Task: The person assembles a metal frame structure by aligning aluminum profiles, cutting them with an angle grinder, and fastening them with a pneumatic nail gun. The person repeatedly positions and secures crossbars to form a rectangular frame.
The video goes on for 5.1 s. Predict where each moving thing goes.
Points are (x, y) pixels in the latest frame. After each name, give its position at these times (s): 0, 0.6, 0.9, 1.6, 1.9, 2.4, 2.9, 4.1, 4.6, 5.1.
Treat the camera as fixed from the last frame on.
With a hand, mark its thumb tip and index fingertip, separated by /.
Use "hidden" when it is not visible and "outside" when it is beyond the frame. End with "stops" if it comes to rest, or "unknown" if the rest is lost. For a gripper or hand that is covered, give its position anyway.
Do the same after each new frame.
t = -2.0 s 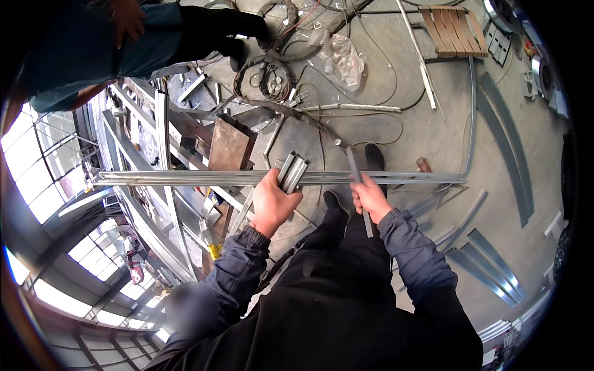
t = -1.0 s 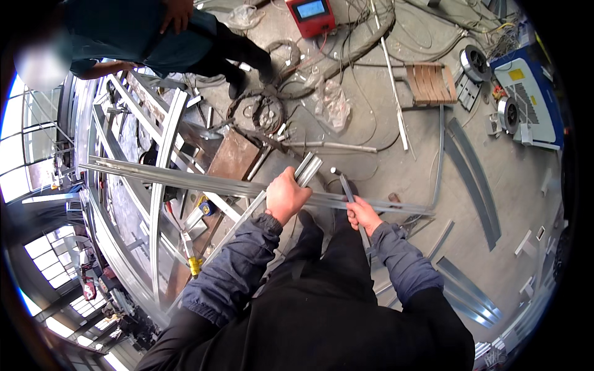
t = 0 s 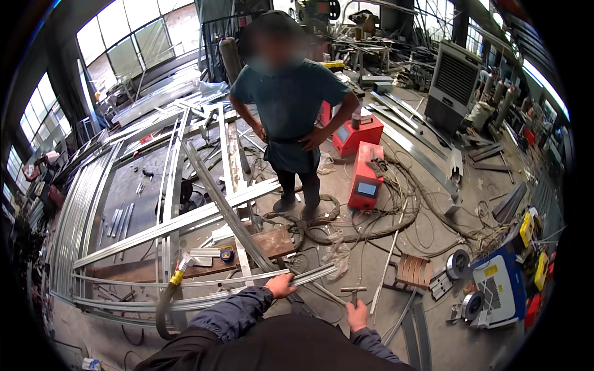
T-shaped metal hammer: (355, 297) (342, 274) (344, 274) (337, 257) (336, 260) (341, 262) (335, 261) (337, 250) (346, 225) (359, 234)
long grooved aluminum profile: (204, 300) (205, 302) (207, 300) (223, 300) (211, 302) (218, 296) (225, 298) (230, 299) stops
left hand: (296, 288)/(293, 277) (302, 278)/(292, 280) (304, 277)/(293, 279) (310, 278)/(297, 282) (312, 277)/(299, 283) (314, 276)/(302, 281) (309, 278)/(296, 282) (311, 279)/(297, 285) stops
right hand: (348, 302)/(350, 304) (342, 281)/(343, 270) (346, 279)/(344, 269) (345, 261)/(339, 255) (344, 263)/(337, 257) (348, 267)/(341, 260) (342, 266)/(334, 260) (347, 256)/(340, 246) (349, 235)/(346, 222) (361, 244)/(359, 232)

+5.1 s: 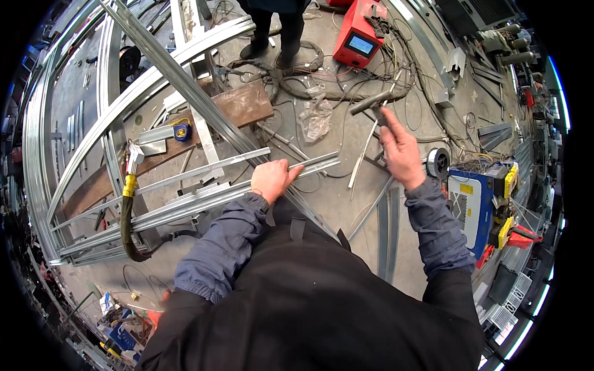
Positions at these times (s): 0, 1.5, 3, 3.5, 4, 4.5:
T-shaped metal hammer: (380, 115) (330, 190) (308, 200) (319, 200) (370, 159) (361, 179)
long grooved aluminum profile: (197, 202) (233, 188) (246, 165) (245, 162) (214, 193) (215, 195)
left hand: (302, 168)/(282, 174) (303, 172)/(298, 163) (296, 168)/(290, 157) (299, 169)/(288, 156) (303, 162)/(286, 164) (308, 163)/(293, 164)
right hand: (381, 131)/(379, 113) (337, 182)/(325, 181) (316, 191)/(306, 193) (325, 189)/(315, 191) (370, 171)/(374, 156) (351, 186)/(355, 184)

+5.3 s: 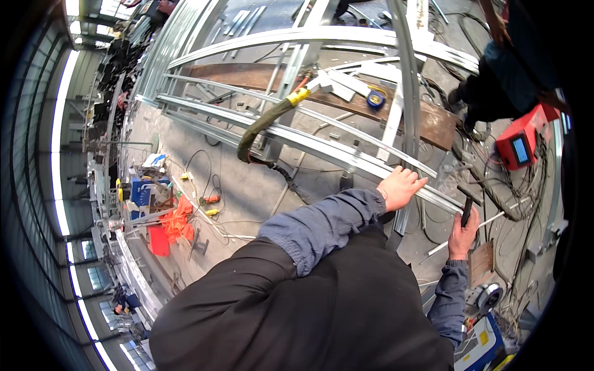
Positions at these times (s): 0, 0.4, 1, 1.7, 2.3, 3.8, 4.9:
T-shaped metal hammer: (467, 209) (446, 204) (445, 197) (444, 196) (466, 262) (387, 133) hidden
long grooved aluminum profile: (320, 148) (312, 146) (303, 145) (301, 145) (321, 169) (318, 174) (214, 87)
left hand: (412, 191)/(425, 179) (405, 195)/(414, 184) (392, 190)/(401, 175) (392, 203)/(400, 179) (278, 155)/(285, 133) (288, 153)/(296, 137) (283, 282)/(278, 280)
right hand: (458, 214)/(464, 207) (442, 212)/(448, 201) (439, 206)/(445, 205) (438, 205)/(443, 208) (463, 251)/(459, 256) (394, 143)/(399, 138) (373, 83)/(377, 74)

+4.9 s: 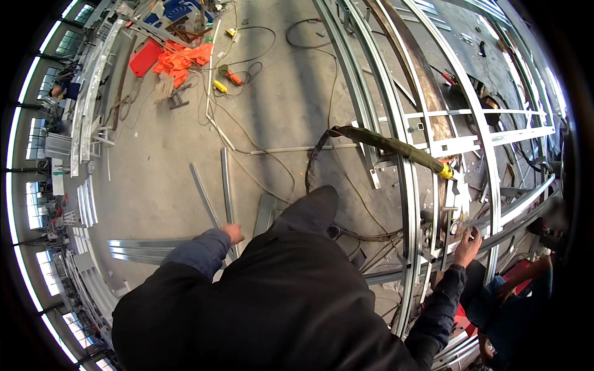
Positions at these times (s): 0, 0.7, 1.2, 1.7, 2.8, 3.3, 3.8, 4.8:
orange angle grinder: (232, 76) (232, 76) (232, 76) (232, 77) (212, 51) (225, 41) (303, 160) (270, 289)
left hand: (243, 238)/(237, 229) (206, 139)/(205, 134) (208, 104)/(209, 105) (242, 65)/(244, 62) (227, 77)/(230, 73) (193, 66)/(202, 47) (268, 113)/(263, 139) (268, 250)/(280, 264)
right hand: (469, 229)/(474, 227) (294, 102)/(295, 99) (255, 73)/(255, 72) (236, 82)/(240, 78) (207, 64)/(209, 59) (195, 43)/(218, 36) (296, 165)/(312, 145) (274, 296)/(279, 285)

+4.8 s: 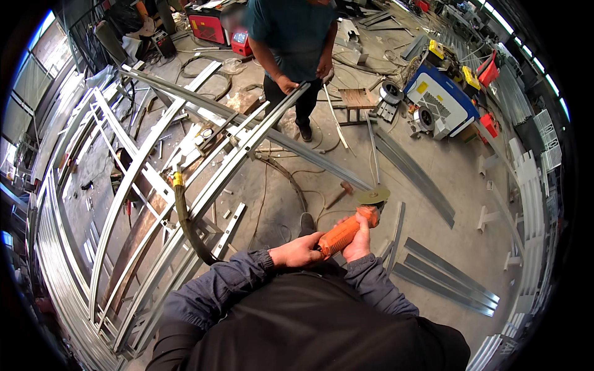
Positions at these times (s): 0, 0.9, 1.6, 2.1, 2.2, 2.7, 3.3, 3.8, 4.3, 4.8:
long grooved aluminum profile: (212, 190) (212, 190) (263, 128) (270, 121) (270, 121) (265, 124) (267, 122) (259, 130) (263, 129) (256, 128)
orange angle grinder: (353, 225) (324, 119) (311, 94) (310, 93) (310, 94) (309, 93) (311, 89) (311, 91) stops
left hand: (323, 258)/(330, 237) (290, 140)/(286, 138) (259, 152)/(252, 149) (259, 151)/(248, 147) (258, 150)/(248, 146) (255, 153)/(243, 149) (248, 153)/(248, 145) (236, 144)/(239, 149) (241, 148)/(241, 145) (243, 153)/(241, 137)
right hand: (359, 213)/(349, 218) (325, 120)/(317, 127) (300, 104)/(298, 109) (293, 103)/(293, 107) (292, 103)/(293, 108) (289, 102)/(291, 106) (292, 98)/(292, 103) (292, 98)/(291, 104) stops

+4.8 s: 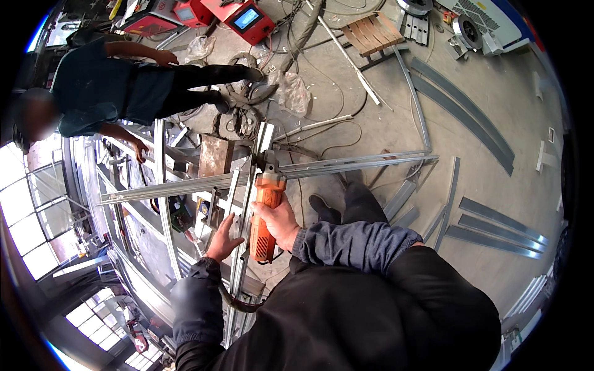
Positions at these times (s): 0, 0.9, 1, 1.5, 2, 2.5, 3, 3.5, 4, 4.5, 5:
long grooved aluminum profile: (242, 237) (242, 237) (242, 237) (242, 237) (242, 237) (242, 237) (242, 237) (242, 237) (242, 237) (243, 259) (243, 266)
orange angle grinder: (266, 202) (264, 187) (260, 186) (265, 181) (263, 172) (263, 174) (263, 171) (264, 171) (261, 177) stops
left hand: (243, 241)/(234, 215) (269, 242)/(244, 205) (265, 238)/(240, 203) (262, 238)/(245, 197) (257, 227)/(245, 185) (256, 227)/(243, 187) (256, 225)/(244, 186) (258, 225)/(244, 185) (229, 226)/(227, 210) (254, 243)/(243, 231) (252, 244)/(245, 238)
right hand: (254, 202)/(262, 190) (251, 197)/(263, 187) (248, 199)/(261, 189) (254, 196)/(262, 185) (248, 182)/(259, 171) stops

